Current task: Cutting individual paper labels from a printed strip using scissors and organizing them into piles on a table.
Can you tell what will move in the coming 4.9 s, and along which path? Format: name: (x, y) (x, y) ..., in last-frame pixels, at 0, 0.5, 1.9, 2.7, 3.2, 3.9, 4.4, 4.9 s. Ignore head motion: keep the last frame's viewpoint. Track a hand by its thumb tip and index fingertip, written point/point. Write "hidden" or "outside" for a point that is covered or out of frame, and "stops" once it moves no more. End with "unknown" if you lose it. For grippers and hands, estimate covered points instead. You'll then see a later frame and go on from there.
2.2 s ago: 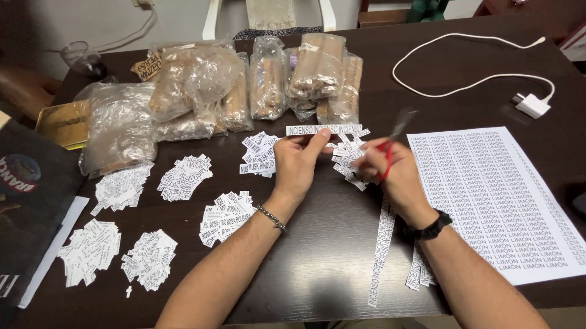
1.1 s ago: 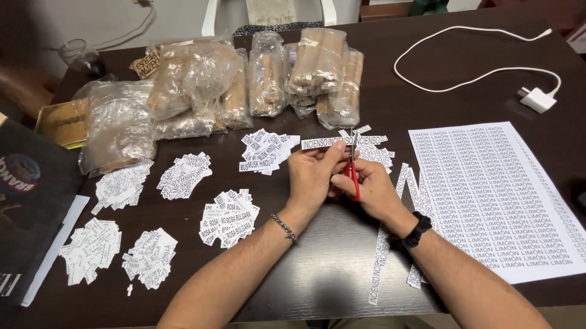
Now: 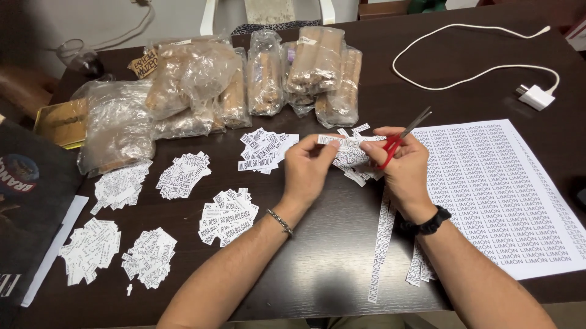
red-handled scissors: (398, 141) (345, 169) (476, 117) (342, 193) (358, 182) (371, 166) (362, 167) (372, 160)
printed INCIENSO paper strip: (382, 245) (382, 245) (382, 245) (332, 290) (320, 211) (325, 238) (304, 200) (288, 191)
printed INCIENSO paper strip: hidden hidden (382, 236) (338, 251) (342, 235) (342, 232) stops
left hand: (339, 142)/(340, 137) (332, 136)/(337, 137) (365, 164)/(325, 183) (336, 292)/(337, 295) (319, 197)/(315, 203) (294, 205)/(313, 173) (273, 169)/(293, 160) (322, 179)/(323, 182)
right hand: (357, 146)/(372, 131) (322, 182)/(322, 172) (500, 106)/(444, 116) (327, 226)/(312, 195) (333, 212)/(326, 188) (379, 172)/(335, 174) (335, 193)/(337, 181) (342, 178)/(346, 166)

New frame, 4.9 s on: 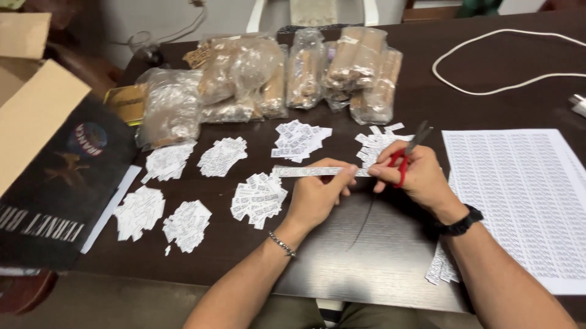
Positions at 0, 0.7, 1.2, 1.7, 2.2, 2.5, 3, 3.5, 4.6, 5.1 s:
red-handled scissors: (405, 157) (377, 165) (375, 166) (374, 164) (426, 142) (386, 160) (372, 166) (392, 157) (373, 165) (376, 164)
printed INCIENSO paper strip: (322, 172) (329, 143) (330, 145) (320, 146) (352, 143) (332, 129) (347, 142) (337, 143) (361, 140) (348, 141)
left hand: (354, 168)/(355, 172) (367, 140)/(367, 141) (368, 142)/(367, 143) (365, 140)/(364, 140) (361, 145)/(364, 141) (339, 129)/(342, 133) (360, 143)/(362, 146) (358, 144)/(358, 144) (361, 141)/(363, 146) (358, 141)/(362, 145)
right hand: (372, 171)/(378, 161) (357, 179)/(358, 174) (350, 180)/(353, 178) (351, 178)/(353, 178) (387, 144)/(399, 133) (362, 171)/(361, 163) (345, 176)/(349, 178) (365, 160)/(364, 157) (345, 174)/(350, 176) (351, 173)/(354, 175)

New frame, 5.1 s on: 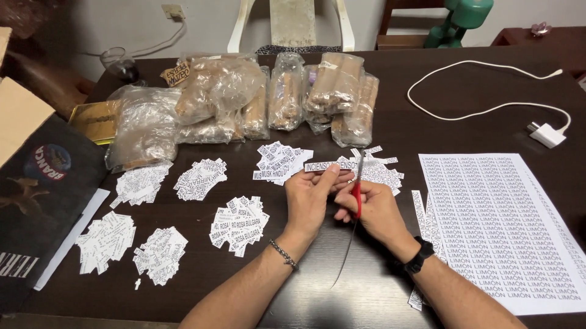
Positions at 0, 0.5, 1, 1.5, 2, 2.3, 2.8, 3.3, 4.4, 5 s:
red-handled scissors: (358, 187) (397, 165) (349, 194) (348, 193) (440, 154) (457, 148) (343, 259) (341, 229) (356, 205) (356, 196)
printed INCIENSO paper strip: (331, 166) (349, 169) (348, 168) (335, 169) hidden hidden hidden hidden hidden hidden
printed INCIENSO paper strip: (351, 239) (351, 239) (351, 239) (351, 239) (351, 239) (351, 239) outside (331, 264) (316, 227) (331, 170)
left hand: (341, 166)/(344, 170) (340, 168)/(340, 167) (341, 169)/(343, 172) (341, 169)/(343, 172) (347, 171)/(345, 183) (370, 269)/(364, 231) (316, 312)/(324, 302) (300, 241)/(306, 249) (328, 221)/(333, 228) (349, 167)/(355, 175)
right hand: (333, 197)/(337, 199) (363, 172)/(372, 160) (324, 206)/(325, 200) (326, 204)/(327, 204) (451, 146)/(408, 153) (469, 136)/(428, 143) (336, 296)/(305, 257) (323, 254)/(319, 235) (333, 223)/(335, 210) (334, 208)/(336, 203)

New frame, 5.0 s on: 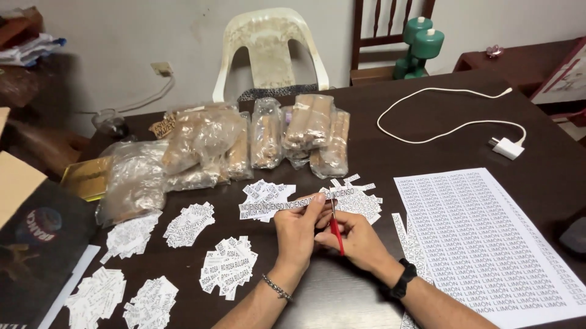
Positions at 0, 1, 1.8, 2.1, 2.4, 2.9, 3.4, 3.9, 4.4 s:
red-handled scissors: (334, 223) (366, 201) (323, 229) (326, 229) (328, 225) (359, 206) (367, 199) (327, 223) (333, 216)
printed INCIENSO paper strip: (298, 203) (293, 207) (296, 198) (302, 205) (294, 206) (295, 206) (312, 201) (315, 188) (320, 196)
left hand: (323, 196)/(330, 203) (331, 204)/(333, 202) (318, 195)/(318, 206) (323, 204)/(322, 211) (324, 205)/(324, 217) (328, 202)/(327, 198) (326, 200)/(326, 202) (304, 188)/(307, 190) (310, 194)/(312, 195)
right hand: (314, 237)/(316, 232) (333, 207)/(340, 194) (305, 248)/(306, 235) (305, 241)/(310, 238) (304, 240)/(308, 237) (332, 206)/(334, 203) (336, 204)/(345, 189) (310, 242)/(307, 232) (313, 231)/(317, 234)

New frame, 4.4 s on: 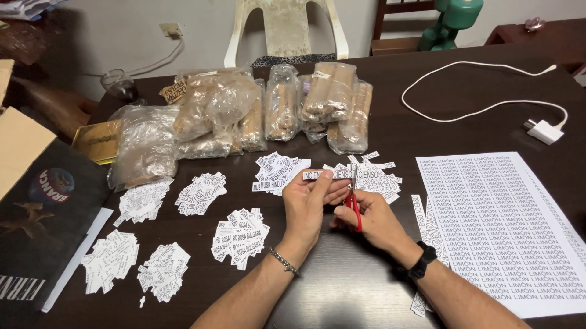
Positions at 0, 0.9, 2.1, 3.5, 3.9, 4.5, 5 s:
red-handled scissors: (353, 196) (356, 195) (450, 162) (347, 239) (363, 209) (399, 174) (402, 173)
printed INCIENSO paper strip: (340, 175) (335, 163) hidden hidden hidden hidden hidden
printed INCIENSO paper strip: hidden hidden hidden (369, 270) (311, 243) (346, 166) (324, 163)
left hand: (330, 171)/(332, 173) (321, 165)/(327, 170) (374, 223)/(343, 235) (330, 287)/(344, 284) (258, 251)/(256, 253) (316, 182)/(316, 196) (322, 162)/(325, 176)
right hand: (330, 210)/(334, 214) (333, 208)/(333, 199) (456, 157)/(413, 162) (347, 280)/(335, 267) (340, 236)/(345, 230) (366, 183)/(372, 176) (365, 180)/(373, 175)

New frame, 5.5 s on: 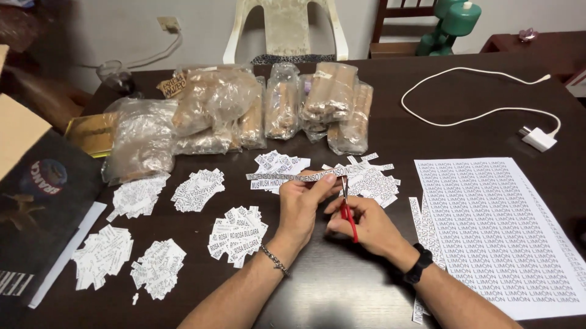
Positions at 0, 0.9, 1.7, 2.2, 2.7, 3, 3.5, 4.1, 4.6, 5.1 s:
red-handled scissors: (346, 208) (349, 203) (383, 177) (346, 201) (349, 198) (386, 183) (357, 193) (346, 201) (361, 194) (391, 177)
printed INCIENSO paper strip: (302, 175) (309, 179) (307, 167) (318, 178) (309, 180) (329, 184) (315, 167) (335, 178) (321, 180) (340, 179)
left hand: (335, 177)/(335, 178) (339, 181)/(338, 182) (319, 171)/(321, 174) (338, 181)/(338, 185) (337, 180)/(339, 183) (348, 187)/(347, 182) (320, 168)/(323, 172) (340, 182)/(341, 186) (335, 180)/(338, 184) (332, 179)/(334, 175)
right hand: (328, 225)/(327, 212) (328, 216)/(328, 214) (357, 180)/(359, 177) (324, 214)/(323, 210) (327, 210)/(328, 213) (354, 185)/(363, 172) (341, 202)/(334, 196) (323, 213)/(324, 212) (337, 200)/(337, 201) (357, 181)/(367, 170)

